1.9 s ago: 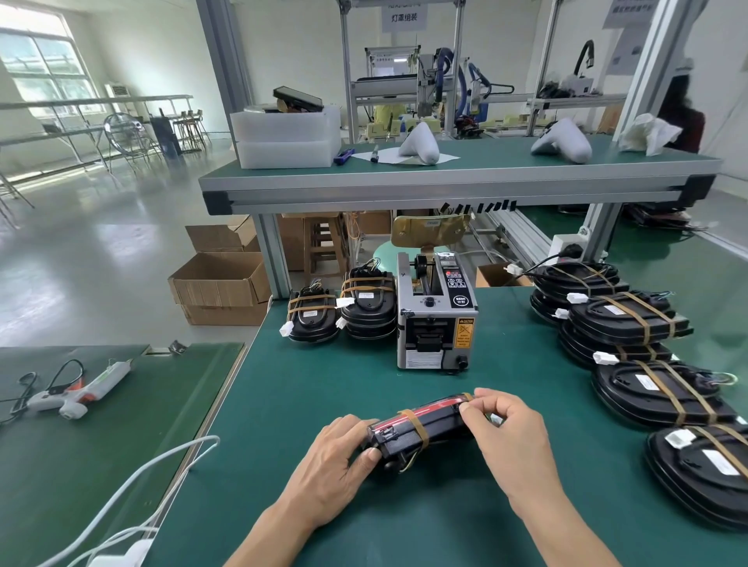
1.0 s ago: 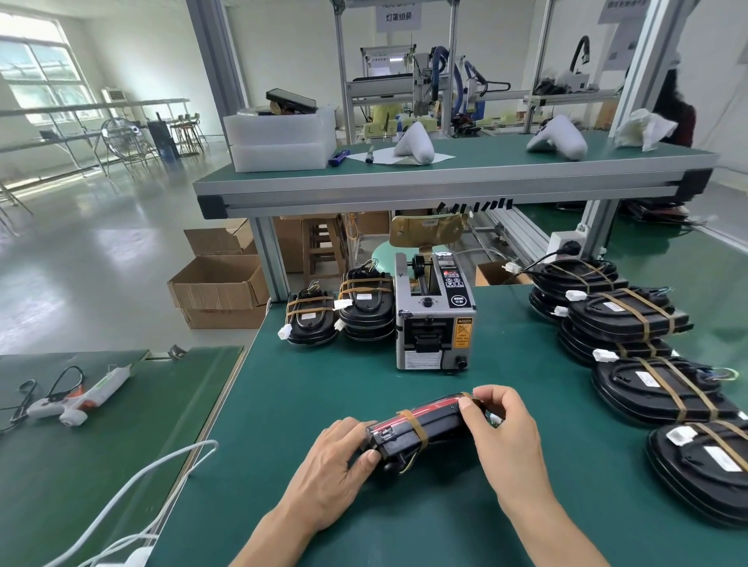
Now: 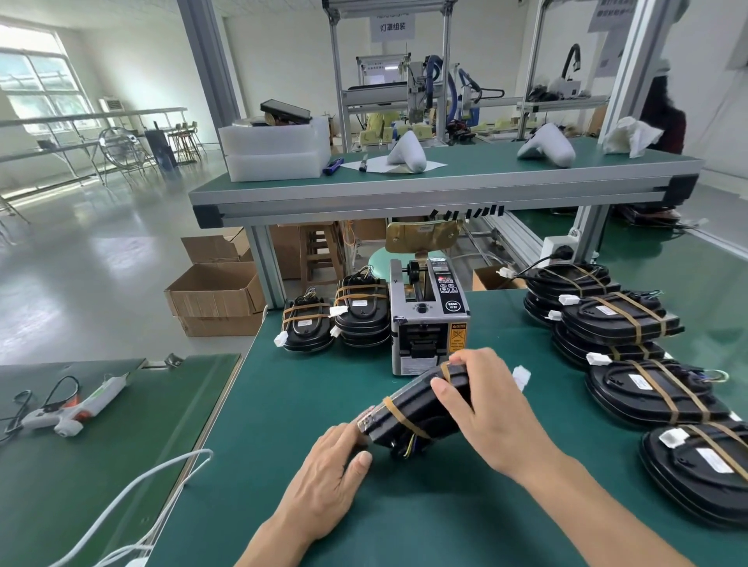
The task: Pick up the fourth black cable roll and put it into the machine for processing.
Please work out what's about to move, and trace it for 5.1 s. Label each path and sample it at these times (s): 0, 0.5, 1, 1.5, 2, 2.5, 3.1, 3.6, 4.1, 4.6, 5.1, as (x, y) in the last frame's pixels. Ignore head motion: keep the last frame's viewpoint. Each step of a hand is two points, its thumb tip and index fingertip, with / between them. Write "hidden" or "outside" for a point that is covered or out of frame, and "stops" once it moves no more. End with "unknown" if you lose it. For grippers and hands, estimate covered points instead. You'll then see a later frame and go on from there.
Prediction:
black oval cable roll with rubber bands and white connector: (418, 412) (389, 424) (401, 433) stops
left hand: (369, 451)/(376, 416) (377, 456)/(377, 432) (378, 457)/(378, 427) (376, 463)/(377, 428) (379, 461)/(378, 425) (379, 461)/(376, 429) (379, 460)/(376, 431) stops
right hand: (440, 382)/(449, 371) (348, 422)/(372, 389) (504, 309)/(491, 301) (438, 350)/(432, 343) (430, 342)/(424, 340) (430, 358)/(430, 367) (404, 395)/(404, 397) (407, 401)/(409, 410) (401, 402)/(407, 406) (400, 405)/(410, 419) (401, 399)/(421, 393)

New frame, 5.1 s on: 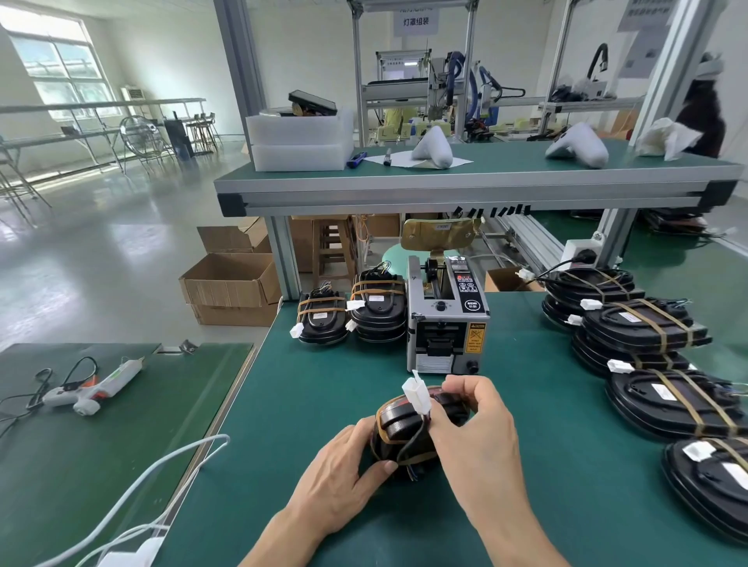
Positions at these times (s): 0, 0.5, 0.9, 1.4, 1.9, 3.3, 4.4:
black oval cable roll with rubber bands and white connector: (416, 430) (417, 431) (420, 430) (422, 431) (422, 430) (431, 426) (424, 438)
left hand: (394, 459)/(389, 432) (394, 461)/(389, 429) (396, 460)/(391, 429) (396, 460)/(391, 426) (396, 459)/(390, 426) (398, 474)/(381, 410) (399, 473)/(385, 438)
right hand: (421, 396)/(442, 391) (431, 401)/(433, 387) (462, 357)/(451, 353) (448, 346)/(436, 341) (449, 335)/(444, 336) (428, 373)/(438, 358) (417, 405)/(418, 426)

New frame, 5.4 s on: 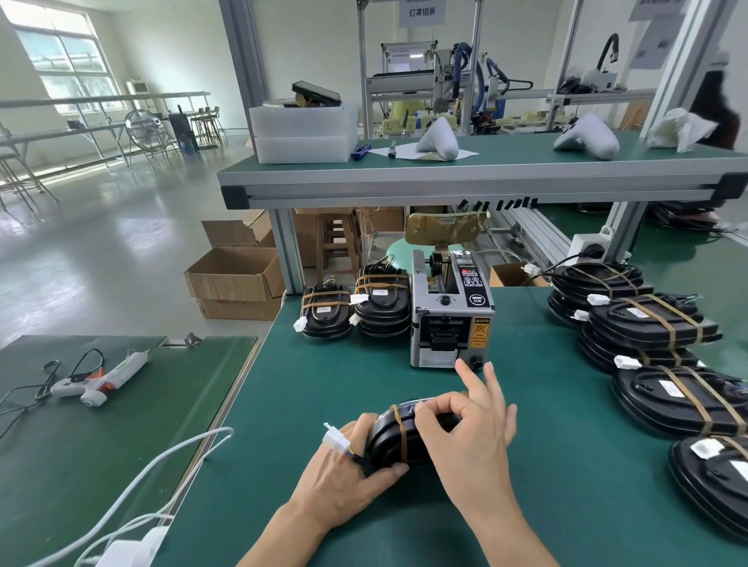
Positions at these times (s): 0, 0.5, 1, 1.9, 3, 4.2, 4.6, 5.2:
right hand: (418, 406)/(422, 427) (418, 405)/(421, 423) (411, 402)/(421, 421) (409, 405)/(432, 396) (455, 342)/(450, 336) (494, 385)/(496, 397) (500, 400)/(500, 409) (493, 399)/(494, 400)

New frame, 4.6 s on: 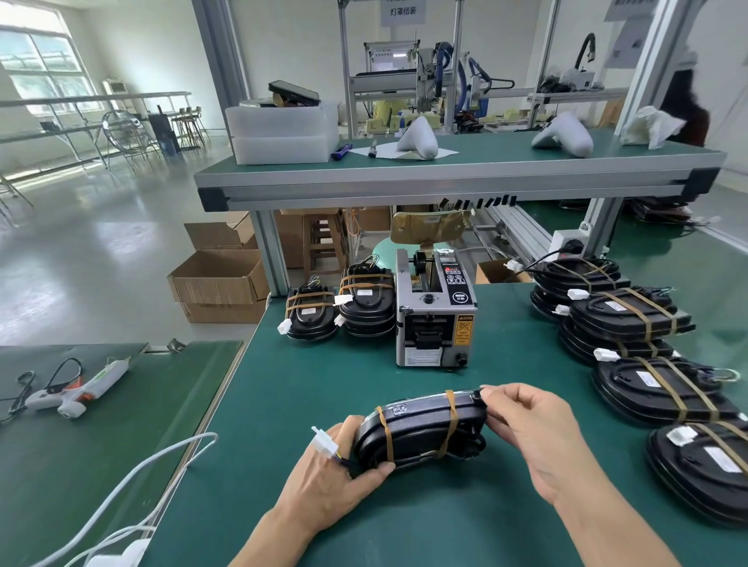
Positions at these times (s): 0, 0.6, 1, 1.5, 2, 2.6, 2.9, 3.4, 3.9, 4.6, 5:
right hand: (483, 396)/(483, 406) (477, 396)/(478, 397) (476, 396)/(476, 399) (481, 394)/(482, 403) (477, 399)/(478, 405) (477, 397)/(477, 405) (480, 396)/(481, 404) (481, 396)/(483, 405) (484, 399)/(485, 407) (476, 390)/(490, 400) (472, 390)/(470, 383)

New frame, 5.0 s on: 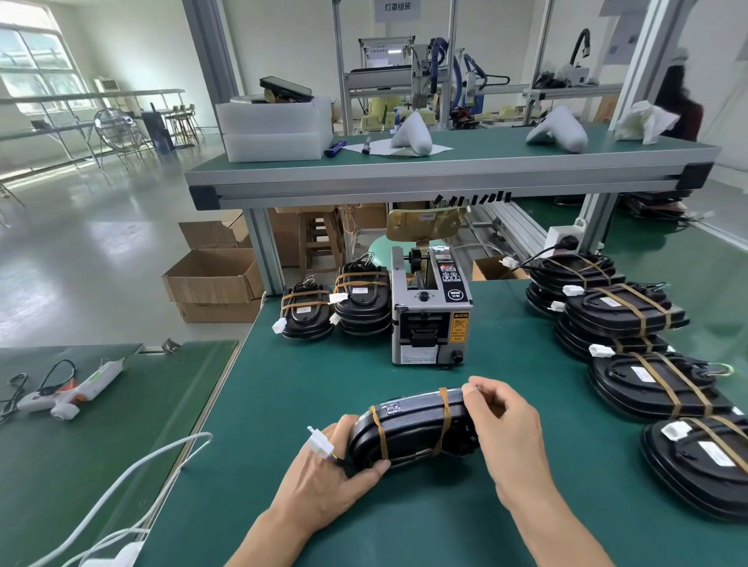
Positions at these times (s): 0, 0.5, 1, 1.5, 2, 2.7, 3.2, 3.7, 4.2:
black oval cable roll with rubber bands and white connector: (414, 428) (415, 426) (420, 414) (388, 421) (399, 421) stops
left hand: (382, 464)/(369, 438) (386, 463)/(369, 434) (379, 464)/(364, 407) (378, 457)/(365, 424) stops
right hand: (467, 387)/(465, 381) (471, 380)/(451, 401) (428, 352)/(436, 372) (372, 358)/(374, 347) (437, 339)/(433, 327) (433, 325)/(426, 325) (437, 356)/(436, 356) (421, 374)/(423, 375) (416, 378)/(419, 375)

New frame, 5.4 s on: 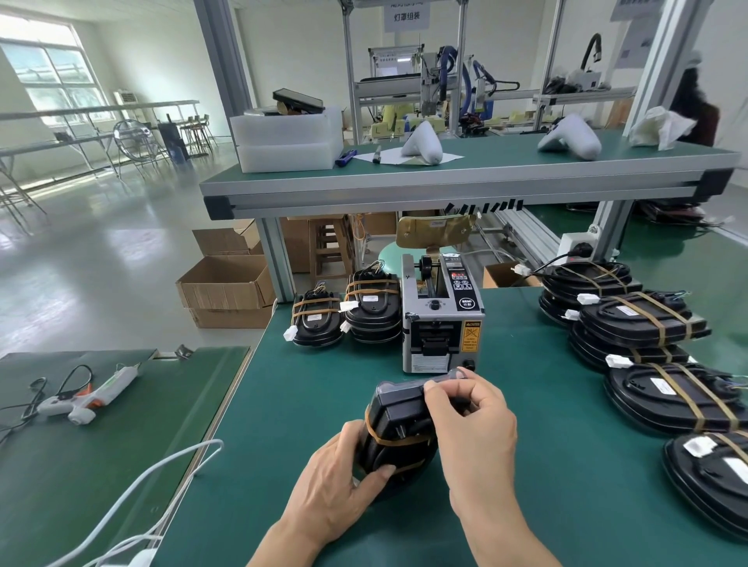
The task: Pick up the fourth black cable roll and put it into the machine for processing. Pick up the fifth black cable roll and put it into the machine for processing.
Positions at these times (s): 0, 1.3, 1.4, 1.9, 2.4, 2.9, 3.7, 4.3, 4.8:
black oval cable roll with rubber bands and white connector: (409, 434) (304, 354) (284, 326) (308, 295) (316, 295) stops
black oval cable roll with rubber bands and white label: (721, 482) (721, 482) (721, 482) (721, 482) (721, 482) (721, 482) (721, 482) outside outside
left hand: (388, 467)/(374, 439) (275, 372)/(295, 397) (256, 342)/(280, 365) (287, 300)/(298, 320) (291, 297)/(298, 331) (283, 317)/(297, 319) (349, 418)/(355, 427) (352, 419)/(361, 434) (352, 419)/(362, 436)
right hand: (427, 386)/(432, 381) (408, 463)/(409, 427) (406, 468)/(405, 433) (402, 467)/(395, 437) (402, 467)/(394, 438) (408, 465)/(405, 443) (607, 465)/(612, 449) outside (735, 493)/(734, 502)

